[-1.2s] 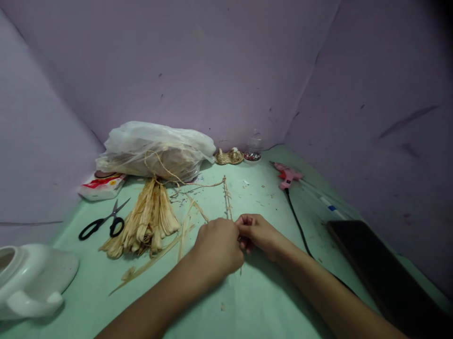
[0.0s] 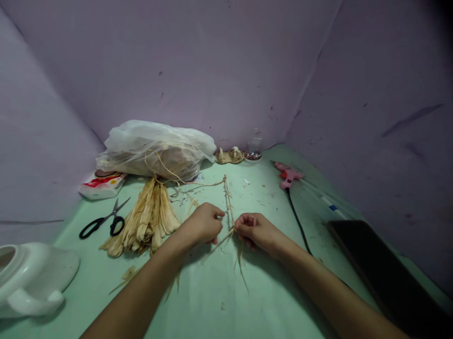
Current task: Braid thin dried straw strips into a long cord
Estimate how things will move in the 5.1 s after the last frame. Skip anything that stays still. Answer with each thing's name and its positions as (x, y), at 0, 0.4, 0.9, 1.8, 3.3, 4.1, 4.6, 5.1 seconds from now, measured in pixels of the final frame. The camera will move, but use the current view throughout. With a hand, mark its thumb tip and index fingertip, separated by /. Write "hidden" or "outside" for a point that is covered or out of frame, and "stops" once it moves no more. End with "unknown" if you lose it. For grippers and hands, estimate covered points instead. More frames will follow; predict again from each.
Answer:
left hand: (223, 231)/(228, 225) (234, 233)/(235, 234) (233, 235)/(231, 235) (234, 234)/(230, 234) (229, 236)/(228, 241) (236, 234)/(238, 236) (225, 234)/(225, 237) (186, 211)/(182, 213)
right hand: (235, 228)/(237, 230) (234, 229)/(236, 231) (237, 235)/(240, 235) (248, 241)/(236, 244) (238, 232)/(238, 233) (234, 230)/(235, 232) stops

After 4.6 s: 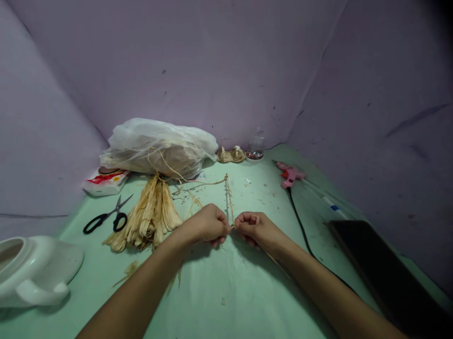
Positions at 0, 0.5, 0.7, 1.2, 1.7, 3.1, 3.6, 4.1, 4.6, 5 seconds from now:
long flat straw strip: hidden (181, 254) (181, 254) (200, 252) (213, 254) (210, 272) (225, 275) (224, 276) (211, 271) (214, 271)
left hand: (226, 231)/(226, 235) (187, 208)/(183, 210) (189, 216)/(188, 216) (230, 232)/(229, 233) (229, 223)/(228, 223) (230, 228)/(232, 231) (230, 228)/(233, 229) (239, 225)/(233, 231) (228, 229)/(230, 232) (230, 229)/(233, 232)

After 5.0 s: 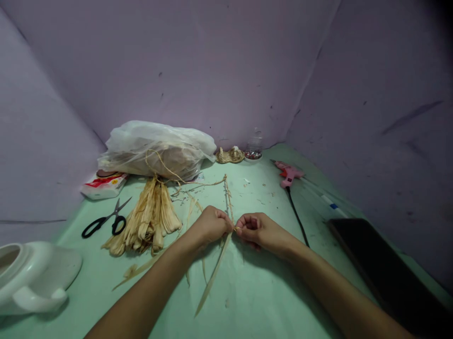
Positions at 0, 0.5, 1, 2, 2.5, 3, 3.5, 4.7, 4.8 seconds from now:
long flat straw strip: (214, 273) (214, 280) (214, 275) (217, 273) (217, 273) (246, 280) (255, 278) (249, 266) (250, 268)
left hand: (229, 230)/(233, 233) (229, 230)/(231, 232) (231, 231)/(230, 230) (229, 231)/(230, 233) (230, 231)/(226, 234) (238, 232)/(229, 242) (238, 230)/(224, 238) (234, 226)/(235, 217) (236, 229)/(238, 221)
right hand: (233, 232)/(240, 233) (241, 238)/(235, 242) (252, 257)/(244, 264) (234, 230)/(235, 229) (233, 229)/(234, 230) (235, 226)/(236, 227) stops

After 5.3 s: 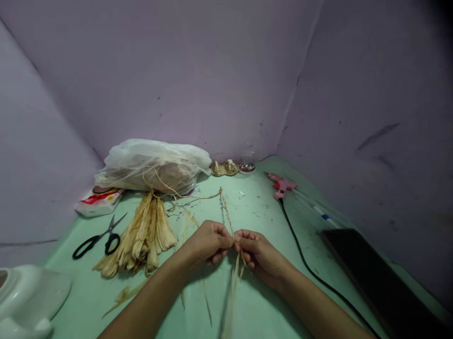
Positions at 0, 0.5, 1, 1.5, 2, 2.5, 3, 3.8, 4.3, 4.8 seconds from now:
long flat straw strip: (232, 292) (234, 294) (235, 291) (235, 293) (240, 290) (250, 288) (263, 297) (266, 284) hidden hidden
left hand: (231, 244)/(231, 244) (237, 242)/(236, 246) (237, 242)/(239, 246) (242, 238)/(239, 247) (240, 240)/(242, 249) (236, 240)/(237, 251) (235, 245)/(237, 252) (240, 245)/(239, 248) (236, 244)/(237, 250) (236, 246)/(237, 253)
right hand: (234, 243)/(237, 245) (234, 239)/(238, 244) (237, 243)/(238, 240) (236, 238)/(240, 239) (235, 236)/(239, 243) (234, 239)/(239, 244) (244, 251)/(242, 256) (234, 242)/(234, 240) (246, 237)/(239, 233) (233, 243)/(236, 249)

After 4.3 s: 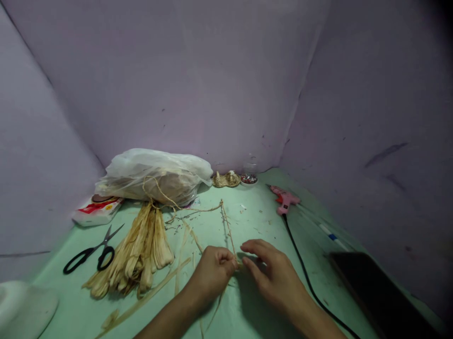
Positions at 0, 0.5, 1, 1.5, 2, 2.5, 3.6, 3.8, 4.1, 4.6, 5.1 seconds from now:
long flat straw strip: hidden hidden hidden (238, 318) (254, 320) (259, 327) (272, 337) (273, 336) (273, 335) (273, 334) outside
left hand: (236, 266)/(237, 273) (236, 269)/(237, 276) (224, 274)/(225, 286) (231, 272)/(231, 274) (233, 269)/(236, 270) (237, 269)/(235, 274) (235, 270)/(234, 275) (234, 272)/(238, 276) (233, 274)/(239, 276) stops
right hand: (247, 259)/(239, 253) (233, 265)/(236, 272) (233, 265)/(237, 270) (236, 265)/(239, 269) (229, 261)/(237, 270) (230, 265)/(236, 270) (238, 267)/(235, 273) (243, 273)/(238, 276) (244, 276)/(242, 284) (243, 282)/(242, 289) (242, 286)/(241, 292)

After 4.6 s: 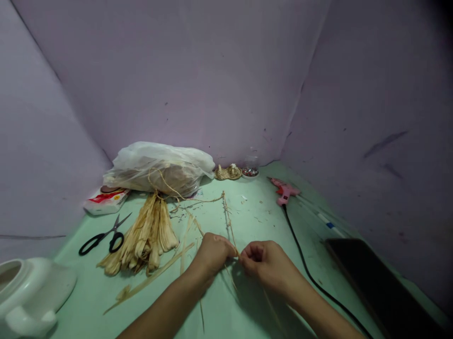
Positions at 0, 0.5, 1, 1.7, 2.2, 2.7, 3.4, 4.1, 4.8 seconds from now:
long flat straw strip: (269, 303) (259, 309) (214, 287) (209, 288) (214, 290) (219, 293) (196, 307) (194, 306) (192, 305)
left hand: (234, 256)/(238, 256) (234, 256)/(237, 256) (232, 256)/(235, 256) (229, 255)/(232, 260) (234, 266)/(235, 273) (232, 249)/(234, 253) (232, 258)/(232, 263) (230, 260)/(233, 264) (228, 263)/(231, 263)
right hand: (243, 261)/(242, 268) (242, 265)/(241, 270) (243, 250)/(243, 257) (234, 252)/(236, 254) (237, 251)/(238, 254) (236, 249)/(239, 254) (242, 255)/(237, 259) (239, 271)/(234, 271) (231, 249)/(230, 255)

